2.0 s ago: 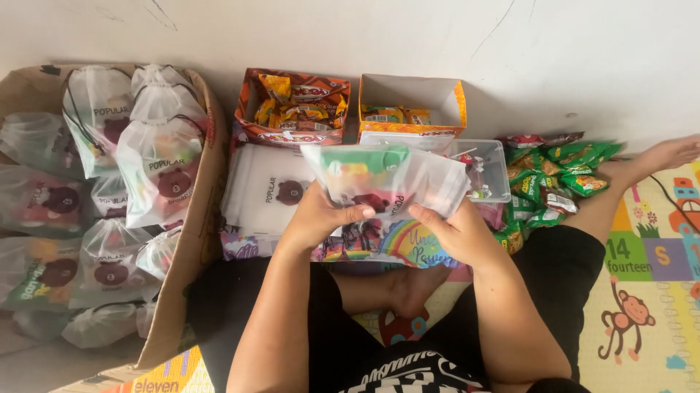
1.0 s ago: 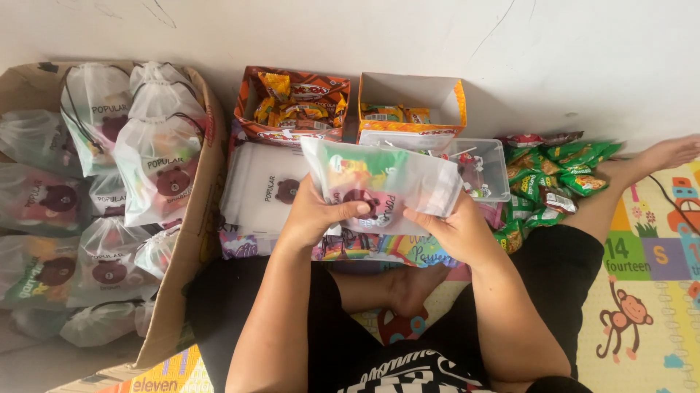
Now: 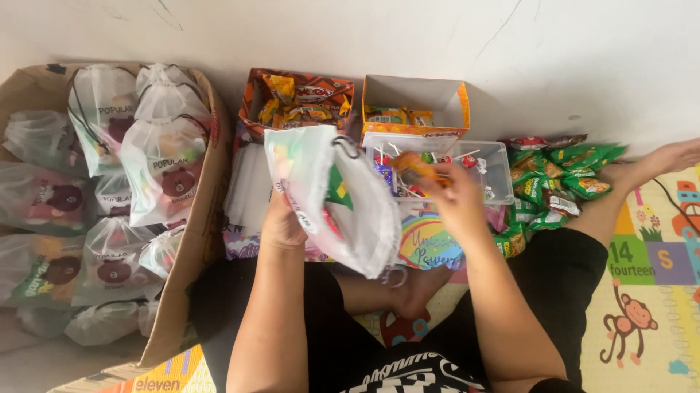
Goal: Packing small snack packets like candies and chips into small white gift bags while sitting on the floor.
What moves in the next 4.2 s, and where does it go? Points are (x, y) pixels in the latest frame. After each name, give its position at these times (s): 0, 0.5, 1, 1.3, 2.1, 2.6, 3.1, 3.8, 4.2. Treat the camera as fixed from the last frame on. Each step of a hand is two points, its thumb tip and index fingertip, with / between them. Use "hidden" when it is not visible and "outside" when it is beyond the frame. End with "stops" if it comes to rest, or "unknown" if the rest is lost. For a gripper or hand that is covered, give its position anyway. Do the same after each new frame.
white drawstring gift bag with bear print: (328, 196) (361, 184) (384, 197) (381, 195) (391, 203) (349, 177) (320, 190) (343, 172) (371, 179)
small orange snack packet: (418, 170) (455, 206) (414, 207) (409, 206) hidden hidden (330, 202) (367, 191) hidden
red lollipop with white stick: hidden hidden hidden hidden hidden hidden (402, 163) (433, 143) (412, 177)
left hand: (289, 193)/(304, 166) (335, 203)/(330, 168) (358, 217)/(347, 170) (361, 216)/(348, 171) (375, 226)/(354, 144) (337, 207)/(328, 176) (280, 192)/(307, 162) (308, 184)/(319, 156) (342, 194)/(340, 167)
right hand: (419, 182)/(429, 169) (444, 215)/(463, 191) (424, 218)/(433, 200) (406, 219)/(418, 206) (412, 212)/(412, 193) (428, 205)/(422, 190) (405, 176)/(402, 161) (461, 152)/(463, 152) (456, 189)/(455, 185)

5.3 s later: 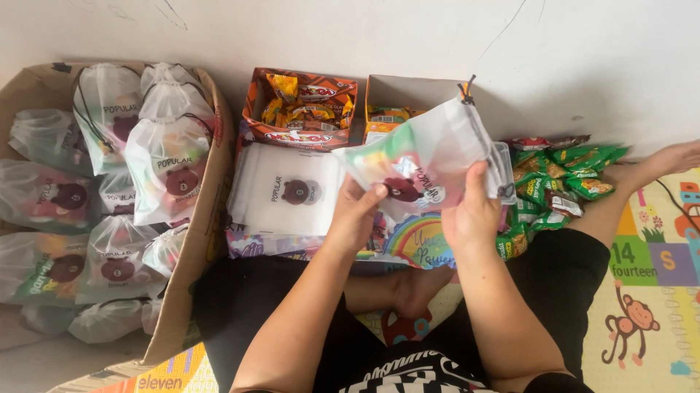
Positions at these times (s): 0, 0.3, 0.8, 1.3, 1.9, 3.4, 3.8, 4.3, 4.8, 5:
white drawstring gift bag with bear print: (427, 162) (437, 162) (414, 180) (420, 182) (425, 180) (417, 174) (416, 169) (402, 181) (418, 179) (420, 181)
left hand: (386, 191)/(374, 161) (395, 179)/(339, 133) (385, 184)/(388, 171) (349, 162)/(356, 163) (313, 153)/(319, 158) (426, 217)/(379, 135) (408, 189)/(355, 145) (376, 176)/(373, 158) (387, 187)/(377, 163) (378, 178)/(379, 170)
right hand: (480, 167)/(476, 146) (469, 162)/(468, 142) (450, 198)/(420, 165) (507, 180)/(469, 150) (563, 177)/(533, 153) (465, 198)/(479, 139) (454, 159)/(452, 140) (429, 189)/(429, 172) (471, 169)/(455, 164) (467, 170)/(452, 167)

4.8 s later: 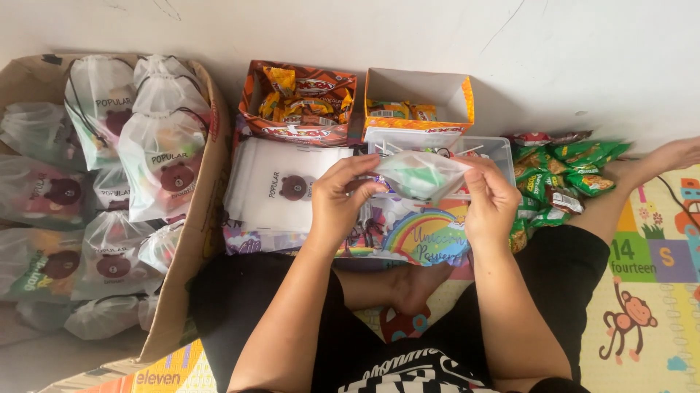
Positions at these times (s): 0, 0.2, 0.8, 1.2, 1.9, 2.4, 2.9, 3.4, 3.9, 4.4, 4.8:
white drawstring gift bag with bear print: (419, 177) (421, 178) (422, 181) (420, 178) (415, 182) (413, 186) (396, 204) (114, 169) (135, 176) (151, 180) (156, 192)
left hand: (388, 184)/(378, 160) (378, 175)/(380, 167) (377, 183)/(377, 183) (391, 184)/(390, 183) (403, 194)/(401, 194) (352, 166)/(353, 171) (381, 209)/(371, 161) (148, 208)/(18, 157) (144, 202)/(80, 167) (151, 206)/(109, 173) (296, 184)/(270, 128)
right hand: (472, 167)/(456, 161) (468, 167)/(454, 165) (471, 164)/(459, 179) (439, 193)/(446, 174) (422, 198)/(422, 194) (421, 209)/(416, 209) (386, 265)/(388, 258) (411, 227)/(415, 207) (413, 224)/(415, 203) (413, 219)/(415, 201) (418, 221)/(422, 203)

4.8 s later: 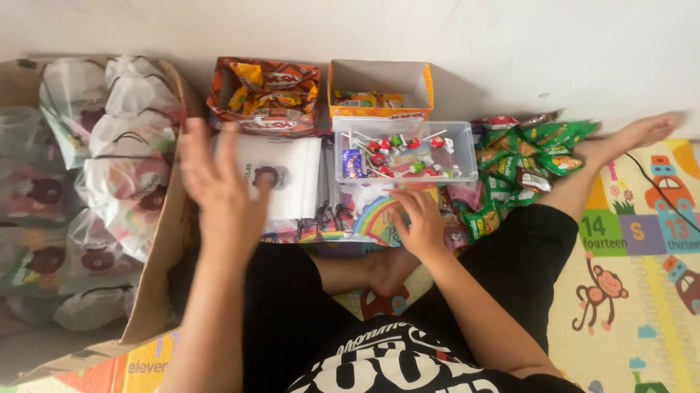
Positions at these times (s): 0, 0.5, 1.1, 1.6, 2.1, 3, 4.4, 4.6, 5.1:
green Garuda Rosta packet: hidden (526, 163) (519, 165) (528, 144) (395, 170) (415, 140) (375, 135) stops
pink panda snack packet: (465, 196) (465, 196) (465, 196) (465, 196) hidden hidden hidden hidden (532, 165)
left hand: (263, 180)/(228, 127) (406, 198)/(410, 168) (403, 196)/(403, 171) (407, 197)/(406, 172) (406, 189)/(396, 174) (386, 177)/(366, 144) (392, 187)/(386, 157) (393, 187)/(388, 158) (386, 193)/(390, 158)
right hand: (390, 210)/(392, 192) (471, 181)/(471, 179) (507, 168)/(525, 168) (546, 148)/(559, 140) (401, 188)/(420, 144) (413, 154)/(420, 148) (465, 209)/(472, 188) (467, 206)/(471, 191) (532, 173)/(541, 171)

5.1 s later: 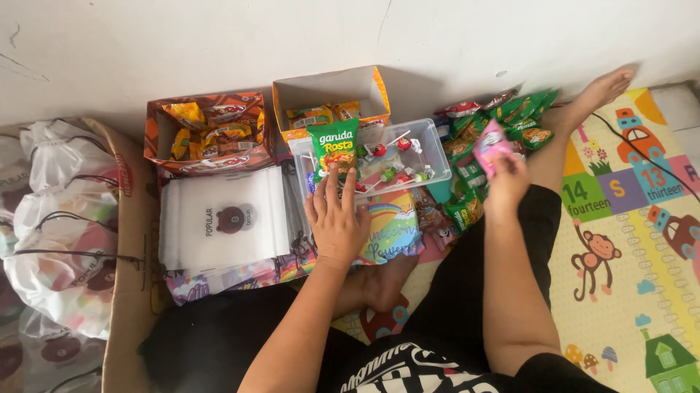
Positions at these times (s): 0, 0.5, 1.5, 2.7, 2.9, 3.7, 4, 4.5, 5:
pink panda snack packet: (493, 147) (368, 189) (350, 158) (346, 161) (345, 162) (346, 161) (348, 163) (351, 162) (349, 167)
pink panda snack packet: hidden hidden hidden (474, 140) (481, 124) stops
brown snack packet: hidden hidden hidden (460, 117) (468, 117) (501, 120) stops
left hand: (356, 204)/(352, 169) (370, 201)/(358, 181) (367, 196)/(355, 167) (356, 199)/(352, 169) stops
right hand: (495, 153)/(504, 150) (378, 190)/(380, 178) (463, 170)/(474, 161) (432, 165)/(435, 161) (412, 185)/(426, 171) (429, 175)/(438, 167) (430, 180)/(434, 173) (411, 164)/(418, 164) (474, 125)/(472, 129)

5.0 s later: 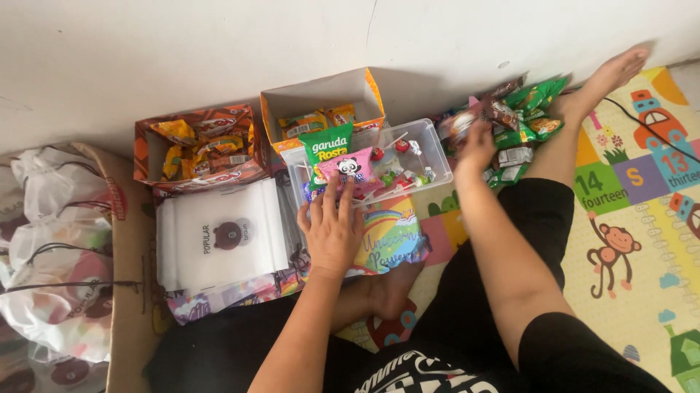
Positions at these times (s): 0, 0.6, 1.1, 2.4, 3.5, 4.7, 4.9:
pink panda snack packet: (347, 170) (342, 171) (342, 171) (350, 177) (353, 170) (365, 158) hidden
pink panda snack packet: (482, 118) (482, 118) (482, 118) (464, 122) hidden hidden hidden
brown snack packet: (502, 114) (502, 114) (502, 114) (484, 120) hidden hidden hidden
bunch of mostly green snack packets: (512, 133) (509, 131) (500, 137) (486, 148) (480, 158) (459, 158) (459, 158)
left hand: (355, 209)/(349, 178) (353, 211)/(347, 181) (354, 212)/(348, 182) (360, 216)/(354, 186) (363, 211)/(358, 179) (357, 207)/(352, 195) (356, 210)/(351, 199)
right hand: (479, 118)/(477, 122) (481, 148)/(506, 150) (482, 151)/(504, 158) (509, 108)/(505, 125) (503, 131)/(512, 145) (253, 164)/(244, 162) (236, 151)/(223, 144)

